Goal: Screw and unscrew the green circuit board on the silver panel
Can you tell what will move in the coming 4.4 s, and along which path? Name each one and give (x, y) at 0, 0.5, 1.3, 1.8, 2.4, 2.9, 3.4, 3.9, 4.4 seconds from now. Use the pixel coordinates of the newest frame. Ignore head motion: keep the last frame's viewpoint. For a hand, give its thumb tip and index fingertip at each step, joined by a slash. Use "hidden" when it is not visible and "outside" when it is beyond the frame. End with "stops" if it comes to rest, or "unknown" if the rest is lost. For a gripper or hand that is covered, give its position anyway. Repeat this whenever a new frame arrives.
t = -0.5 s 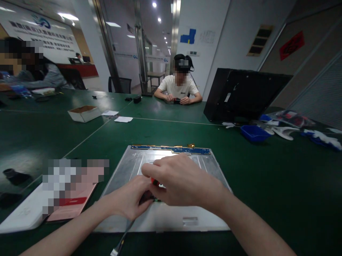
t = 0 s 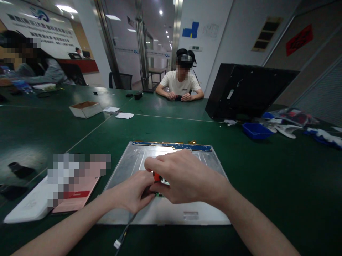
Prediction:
red and black screwdriver: (157, 177) (156, 175) (157, 176) (161, 172) (171, 161) (204, 161) (205, 165) (204, 163) (206, 150)
right hand: (156, 184)/(153, 175) (154, 179)/(155, 173) (155, 178)/(153, 174) (160, 175)/(160, 171) (168, 165)/(170, 156) (210, 161)/(203, 163) (213, 166)/(205, 169) (211, 164)/(205, 165) (207, 151)/(204, 147)

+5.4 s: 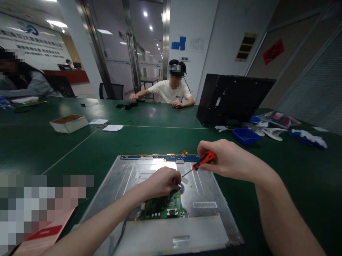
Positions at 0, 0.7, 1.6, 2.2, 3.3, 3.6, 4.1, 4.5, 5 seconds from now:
red and black screwdriver: (199, 164) (196, 166) (189, 168) (187, 170) stops
right hand: (199, 168)/(201, 159) (196, 169)/(196, 161) (189, 173)/(188, 166) (186, 174)/(185, 168) (185, 173)/(179, 168) (181, 171)/(183, 168) stops

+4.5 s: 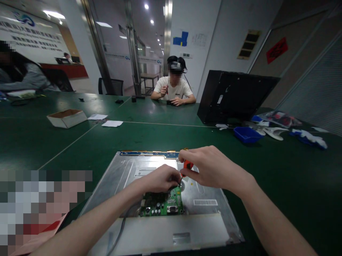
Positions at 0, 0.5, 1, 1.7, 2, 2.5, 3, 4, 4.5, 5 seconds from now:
right hand: (185, 169)/(185, 166) (185, 168)/(184, 165) (183, 170)/(186, 168) (187, 173)/(183, 170) (184, 172)/(185, 168) (185, 174)/(183, 170) (188, 174)/(183, 169) (183, 174)/(183, 173) (181, 171)/(181, 168) (182, 171)/(185, 169)

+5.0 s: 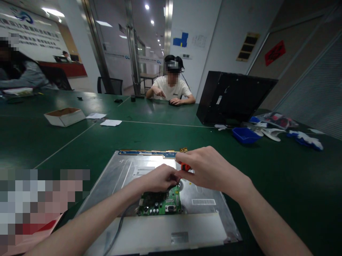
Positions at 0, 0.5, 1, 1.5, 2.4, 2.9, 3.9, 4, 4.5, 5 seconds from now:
right hand: (180, 170)/(184, 168) (181, 168)/(183, 166) (188, 170)/(183, 170) (183, 171)/(185, 167) (181, 169)/(185, 167) (180, 167)/(184, 166) (181, 174)/(182, 166) (180, 169)/(183, 165) (181, 169)/(183, 165) (184, 169)/(184, 166)

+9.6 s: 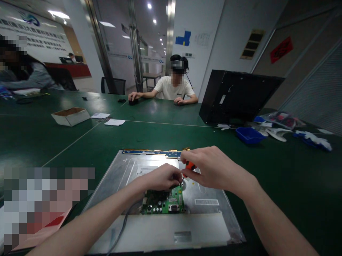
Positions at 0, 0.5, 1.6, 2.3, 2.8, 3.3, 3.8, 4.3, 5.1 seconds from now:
red and black screwdriver: (189, 168) (189, 168) (188, 168) (188, 168) (191, 166) (197, 161) (199, 160) (202, 161) (202, 165)
left hand: (176, 184)/(181, 185) (175, 184)/(181, 186) (176, 184)/(180, 186) (176, 184)/(179, 186) (176, 185)/(180, 186) (168, 161)/(169, 161) (152, 177)/(154, 176) (155, 175)/(155, 177) (178, 198)/(180, 204)
right hand: (185, 169)/(186, 166) (188, 169)/(186, 167) (185, 169)/(186, 166) (184, 173)/(186, 166) (190, 166)/(188, 162) (197, 160)/(197, 156) (199, 160)/(199, 156) (202, 160)/(202, 156) (211, 159)/(212, 161)

